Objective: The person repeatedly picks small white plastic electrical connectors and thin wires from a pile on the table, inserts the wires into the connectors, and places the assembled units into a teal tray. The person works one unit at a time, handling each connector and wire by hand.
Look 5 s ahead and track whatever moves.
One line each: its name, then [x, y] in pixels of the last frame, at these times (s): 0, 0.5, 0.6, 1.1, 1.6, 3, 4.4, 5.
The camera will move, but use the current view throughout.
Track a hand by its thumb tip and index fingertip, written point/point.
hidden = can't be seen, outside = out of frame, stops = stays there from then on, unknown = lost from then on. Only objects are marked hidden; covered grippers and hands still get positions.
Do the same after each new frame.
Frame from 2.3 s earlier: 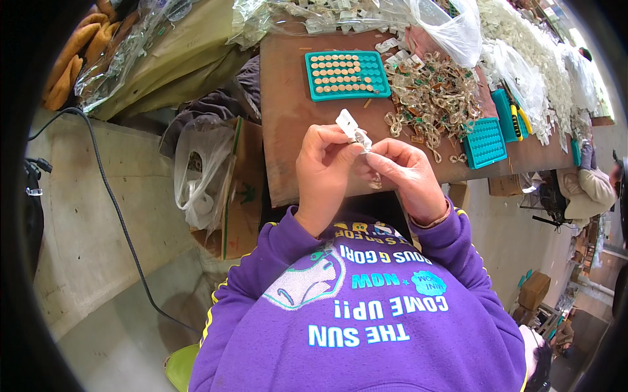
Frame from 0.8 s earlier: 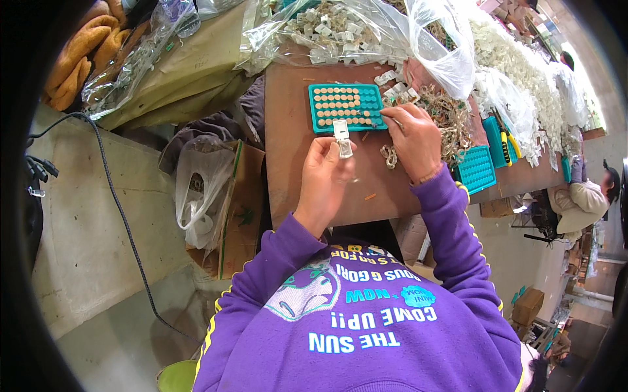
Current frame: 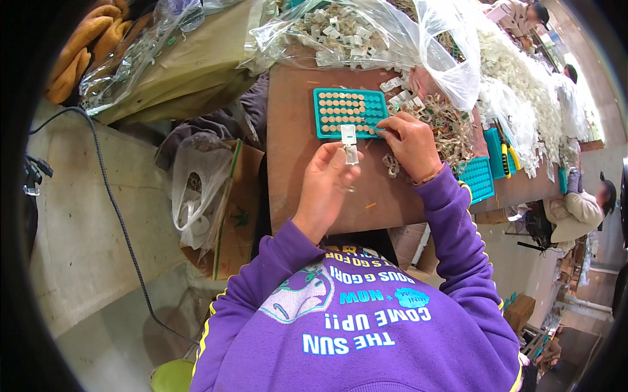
white hinged plastic battery case: [349, 145] [352, 145] [352, 145] [353, 145] [357, 146] [357, 146] [358, 174] [369, 184]
coiled thin LED wire with circuit board: [347, 188] [349, 189] [349, 188] [354, 184] [353, 187] [351, 187] [361, 208] [368, 213]
left hand: [339, 149]/[344, 145] [339, 148]/[346, 146] [339, 148]/[346, 147] [342, 150]/[348, 147] [349, 154]/[352, 152] [347, 150]/[349, 150] [342, 164]/[365, 158] [362, 184]/[370, 179]
right hand: [383, 132]/[381, 128] [386, 126]/[388, 125] [386, 128]/[388, 127] [386, 128]/[386, 124] [366, 158]/[367, 153] [368, 154]/[370, 149] [366, 185]/[360, 168] [373, 191]/[371, 179]

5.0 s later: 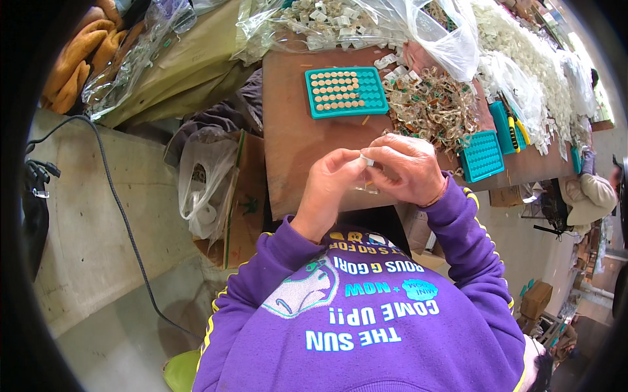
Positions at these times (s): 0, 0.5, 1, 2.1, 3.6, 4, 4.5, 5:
white hinged plastic battery case: [366, 160] [339, 139] [350, 141] [345, 139] [347, 138] [349, 137] stops
coiled thin LED wire with circuit board: [367, 189] [333, 167] [345, 162] [341, 160] [345, 159] [347, 157] stops
left hand: [359, 160]/[368, 155] [330, 140]/[336, 130] [336, 141]/[342, 131] [335, 137]/[340, 129] [336, 136]/[342, 130] [337, 135]/[343, 129] stops
right hand: [371, 166]/[367, 154] [381, 151]/[381, 135] [404, 147]/[398, 137] [473, 95]/[473, 86] [458, 78]/[451, 72] [439, 68]/[436, 62] [455, 90]/[454, 77] [457, 91]/[459, 87]

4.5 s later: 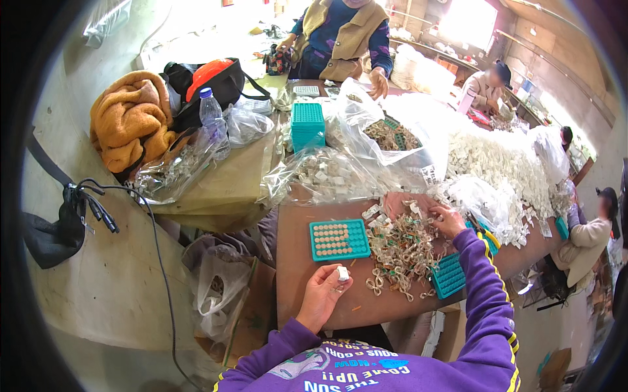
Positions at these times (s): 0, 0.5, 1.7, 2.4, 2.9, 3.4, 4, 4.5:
white hinged plastic battery case: [342, 273] [343, 273] [322, 271] [334, 279] [334, 279] [340, 275] [343, 280] [347, 281]
coiled thin LED wire with circuit board: [339, 288] [342, 287] [322, 290] [331, 295] [333, 294] [338, 293] stops
bunch of small clear plastic tabs: hidden [433, 218] [354, 270] stops
left hand: [334, 272]/[338, 268] [335, 271]/[339, 267] [310, 272]/[317, 264] [324, 279]/[329, 272] [323, 279]/[329, 271] [329, 276]/[334, 266] [334, 279]/[341, 270] [339, 279]/[345, 273]
right hand: [432, 221]/[431, 209] [435, 221]/[437, 216] [361, 273]/[361, 271] [376, 269]/[372, 261] [364, 269]/[364, 267] [366, 267]/[366, 264] [363, 278]/[360, 272] [361, 278]/[357, 269]

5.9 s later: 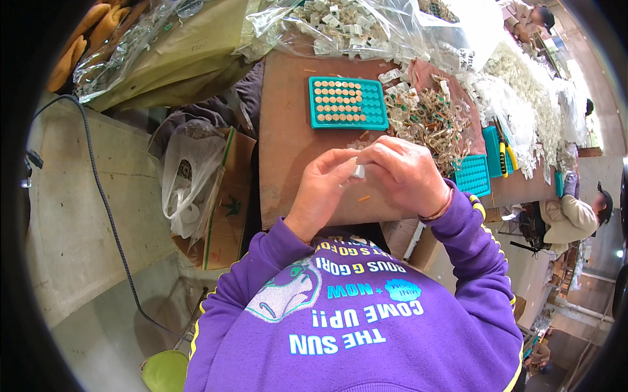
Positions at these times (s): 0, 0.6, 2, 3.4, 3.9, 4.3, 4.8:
white hinged plastic battery case: hidden hidden hidden [342, 167] [298, 168] [297, 166] [304, 186]
coiled thin LED wire with circuit board: hidden hidden hidden [393, 162] [365, 178] [356, 175] [366, 196]
left hand: [348, 159]/[359, 153] [348, 160]/[358, 154] [382, 78]/[386, 72] [374, 177]/[369, 138] [330, 155]/[342, 143] [333, 154]/[342, 142] [345, 171]/[347, 157]
right hand: [369, 169]/[365, 159] [371, 166]/[371, 161] [423, 200]/[424, 197] [419, 144]/[411, 139] [379, 173]/[374, 170] [377, 187]/[374, 175] [366, 184]/[363, 174]

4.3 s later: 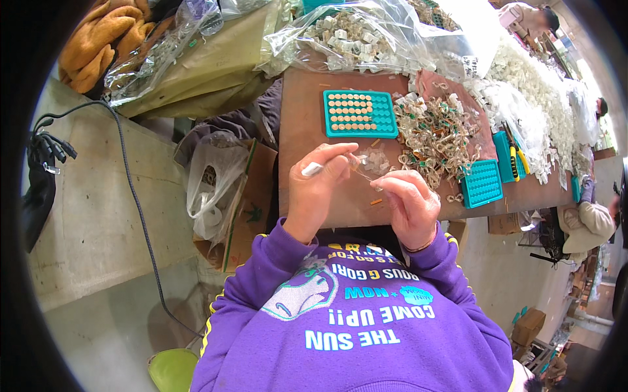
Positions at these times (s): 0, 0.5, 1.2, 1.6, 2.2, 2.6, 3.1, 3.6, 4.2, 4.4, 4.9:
white hinged plastic battery case: [312, 170] [318, 187] [326, 187] [331, 188] [346, 168] [353, 173] [356, 168] [376, 187] [354, 167] [351, 165] [348, 143]
coiled thin LED wire with circuit board: [365, 176] [375, 196] [367, 181] [367, 182] [373, 199] [376, 201] [374, 202] [367, 235] [363, 214] [361, 207] [356, 174]
left hand: [344, 158]/[352, 148] [355, 174]/[357, 160] [359, 181]/[359, 168] [361, 181]/[358, 174] [351, 175]/[358, 163] [358, 188]/[356, 173] [358, 186]/[349, 170] [370, 202]/[363, 190] [354, 180]/[346, 175] [346, 169]/[345, 171] [340, 145]/[346, 147]
right hand: [384, 187]/[381, 176] [376, 186]/[373, 177] [367, 189]/[372, 173] [371, 188]/[373, 179] [374, 186]/[371, 181] [376, 181]/[370, 180] [370, 183]/[367, 183] [370, 199]/[373, 193] [369, 189]/[372, 184] [359, 193]/[362, 190] [389, 129]/[390, 123]

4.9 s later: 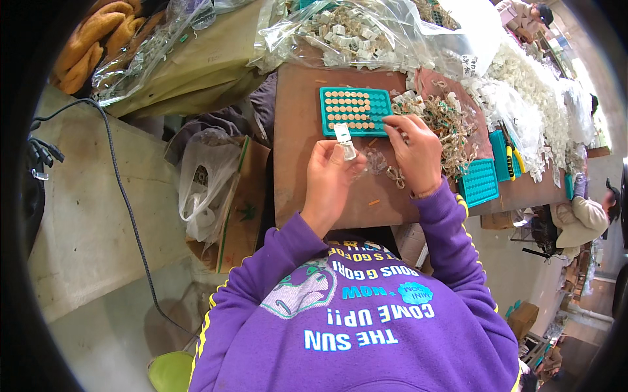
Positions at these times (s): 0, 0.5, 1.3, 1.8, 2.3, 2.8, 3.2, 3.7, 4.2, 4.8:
white hinged plastic battery case: [345, 142] [345, 141] [356, 142] [361, 146] [362, 149] [358, 145] [353, 143] [356, 144] [357, 147] [368, 155]
coiled thin LED wire with circuit board: [353, 174] [353, 177] [358, 178] [360, 181] [355, 186] [355, 184] [353, 180] [354, 181] [353, 185] [355, 192]
left hand: [337, 144]/[343, 146] [336, 143]/[341, 146] [347, 149]/[348, 147] [353, 152]/[356, 150] [351, 150]/[356, 148] [348, 148]/[352, 146] [343, 146]/[349, 144] [346, 148]/[350, 145] [348, 150]/[351, 149] [353, 154]/[363, 148]
right hand: [387, 128]/[388, 122] [381, 118]/[383, 114] [367, 153]/[370, 150] [370, 156]/[372, 153] [369, 152]/[368, 144] [365, 161]/[363, 151] [369, 125]/[372, 119] [370, 148]/[366, 138] [366, 154]/[362, 145] [369, 147]/[365, 136]

